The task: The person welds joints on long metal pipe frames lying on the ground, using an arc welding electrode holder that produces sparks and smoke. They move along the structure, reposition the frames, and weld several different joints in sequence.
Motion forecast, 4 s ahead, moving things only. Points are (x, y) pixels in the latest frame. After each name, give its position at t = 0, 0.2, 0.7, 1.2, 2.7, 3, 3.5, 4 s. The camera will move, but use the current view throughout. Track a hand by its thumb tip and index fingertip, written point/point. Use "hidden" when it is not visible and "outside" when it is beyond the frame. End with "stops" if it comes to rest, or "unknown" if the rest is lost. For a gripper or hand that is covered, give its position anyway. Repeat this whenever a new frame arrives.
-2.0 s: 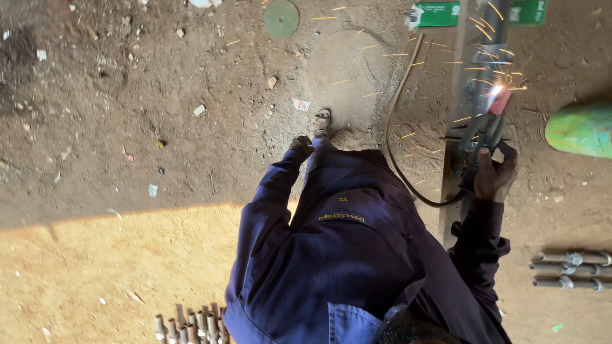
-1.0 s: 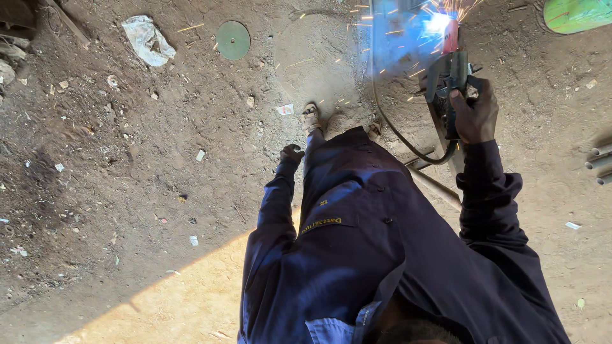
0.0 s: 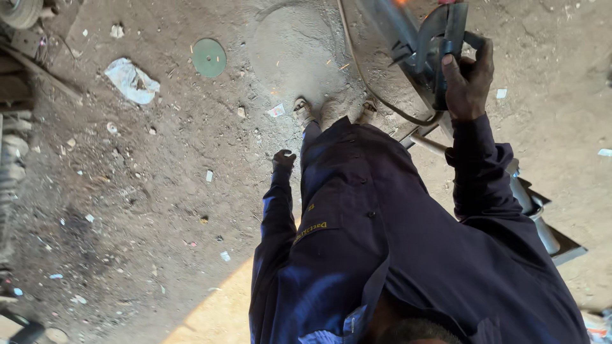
red and black electrode holder: (446, 40) (443, 55) (415, 89) (371, 126) (293, 163) (290, 148) (285, 138) (320, 165)
welding rod: hidden hidden hidden hidden hidden (179, 78) (211, 88) (302, 92)
welding cable: (371, 91) (372, 92) (367, 90) (349, 66) (324, 88) (320, 71) (312, 69) (315, 111)
left hand: (299, 149)/(294, 145) (296, 149)/(290, 145) (289, 111)/(280, 105) (271, 6)/outside (61, 9)/(69, 11) (178, 19)/(183, 17) (260, 98)/(268, 103) (290, 88)/(300, 92)
right hand: (445, 54)/(460, 42) (443, 71)/(456, 58) (397, 132)/(419, 100) (347, 154)/(374, 138) (273, 180)/(292, 173) (267, 159)/(289, 159) (265, 147)/(289, 153) (298, 168)/(307, 172)

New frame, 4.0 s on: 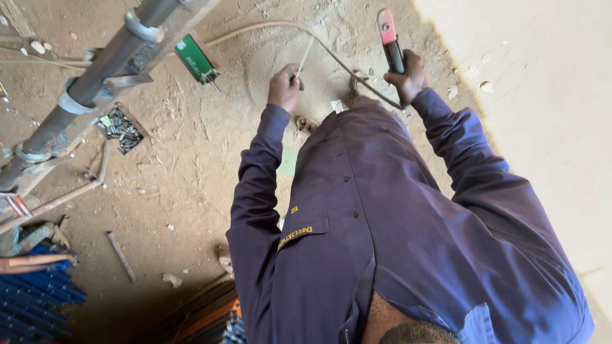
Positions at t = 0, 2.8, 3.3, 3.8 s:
red and black electrode holder: (391, 46) (363, 73) (332, 74) (275, 82)
welding rod: (302, 60) (272, 35) (240, 41) (197, 36)
welding cable: (325, 48) (291, 63) (270, 43) (209, 36)
right hand: (388, 77)/(397, 67) (353, 110)/(366, 74) (327, 118)/(338, 60) (275, 122)/(279, 62)

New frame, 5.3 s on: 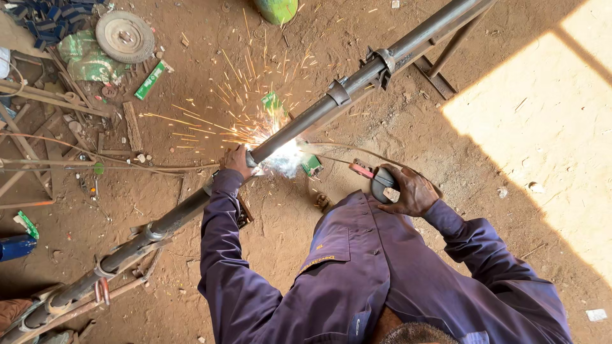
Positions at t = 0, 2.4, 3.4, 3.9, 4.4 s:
red and black electrode holder: (376, 178) (395, 198) (385, 194) stops
welding rod: (325, 157) (323, 170) stops
welding cable: (359, 148) (349, 157) (357, 150) (358, 150) (368, 156)
left hand: (257, 171)/(245, 147) (270, 166)/(259, 143) (263, 165)/(255, 145) (260, 149)/(258, 139) (265, 156)/(259, 143)
right hand: (379, 208)/(383, 164) (396, 228)/(396, 181) (389, 225)/(389, 178) stops

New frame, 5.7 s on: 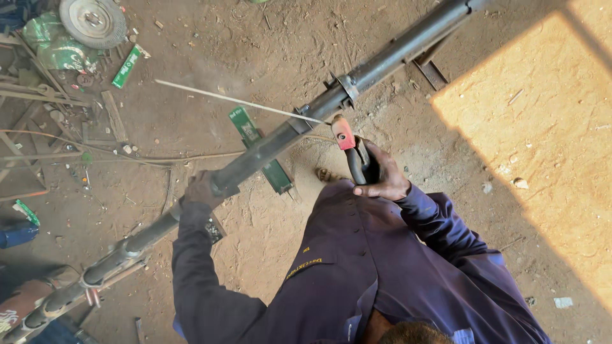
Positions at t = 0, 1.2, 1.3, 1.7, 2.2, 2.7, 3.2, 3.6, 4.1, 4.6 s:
red and black electrode holder: (353, 153) (307, 84) (305, 80) (292, 63) (293, 49) (302, 67) (295, 69) (295, 70) (298, 70) (298, 60)
welding cable: (320, 138) (339, 185) (346, 191) (349, 173) (361, 158) (363, 170) (362, 170) (364, 171) (365, 171) (357, 167)
left hand: (229, 193)/(216, 174) (333, 200)/(320, 197) (337, 202)/(321, 199) (340, 196)/(310, 193) (352, 189)/(321, 189) (357, 199)/(321, 199) (360, 200)/(324, 199) (361, 200)/(325, 199) (362, 200)/(327, 199) (353, 199)/(319, 200)
right hand: (355, 192)/(355, 141) (318, 89)/(307, 75) (314, 106)/(307, 77) (311, 84)/(292, 57) (302, 65)/(286, 53) (311, 86)/(287, 70) (302, 88)/(285, 76) (303, 89)/(286, 77) (305, 87)/(293, 74) (299, 80)/(284, 69)

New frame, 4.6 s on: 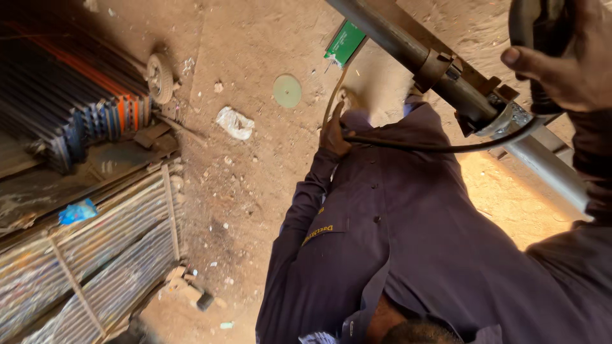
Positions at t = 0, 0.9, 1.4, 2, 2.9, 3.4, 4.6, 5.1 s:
red and black electrode holder: (541, 38) (369, 142) (355, 143) (346, 141) (331, 132) (332, 129) (347, 126) (345, 120)
welding rod: hidden (355, 65) (342, 71) (335, 82) (307, 48) (308, 47) (323, 27) (314, 12)
welding cable: (392, 144) (312, 138) (308, 143) (275, 119) (306, 103) (303, 105) (301, 98) (302, 96)
left hand: (355, 132)/(341, 100) (322, 128)/(314, 97) (318, 133)/(310, 102) (319, 135)/(306, 103) (309, 128)/(305, 100) (309, 129)/(304, 101) (309, 123)/(301, 92) (310, 116)/(300, 85)
right hand: (503, 55)/(524, 9) (345, 167)/(386, 135) (334, 165)/(370, 139) (323, 165)/(360, 134) (313, 158)/(356, 122) (315, 156)/(355, 123) (324, 150)/(369, 124) (322, 146)/(369, 113)

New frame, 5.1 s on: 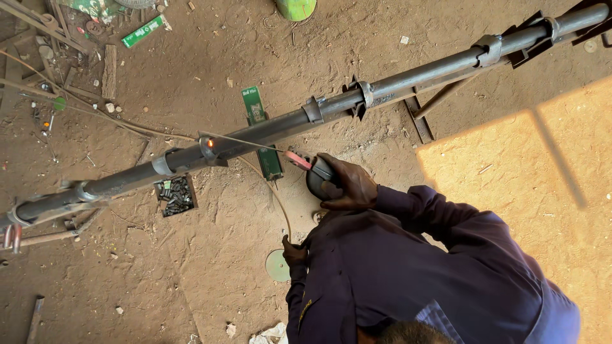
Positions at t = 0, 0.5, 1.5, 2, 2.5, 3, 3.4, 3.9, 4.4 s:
red and black electrode holder: (316, 172) (312, 149) (329, 200) (350, 200) (390, 195) (409, 197) (413, 196) (406, 192) (428, 179)
welding rod: (242, 141) (236, 116) (282, 131) (296, 135) (340, 129) (362, 129) (366, 126) (356, 127) (340, 136)
welding cable: (286, 216) (282, 200) (253, 203) (277, 206) (298, 207) (303, 207) (303, 206) (302, 204) (338, 234)
left hand: (309, 238)/(282, 229) (294, 227)/(267, 213) (269, 235)/(258, 210) (286, 237)/(271, 214) (313, 237)/(294, 216) (324, 234)/(306, 210) (324, 233)/(308, 209) (320, 236)/(305, 213) (308, 220)/(298, 207)
right hand: (325, 205)/(321, 152) (322, 181)/(318, 129) (317, 233)/(342, 188) (343, 231)/(362, 184) (380, 227)/(402, 181) (396, 228)/(422, 184) (399, 227)/(426, 182) (394, 224)/(417, 179) (411, 201)/(433, 174)

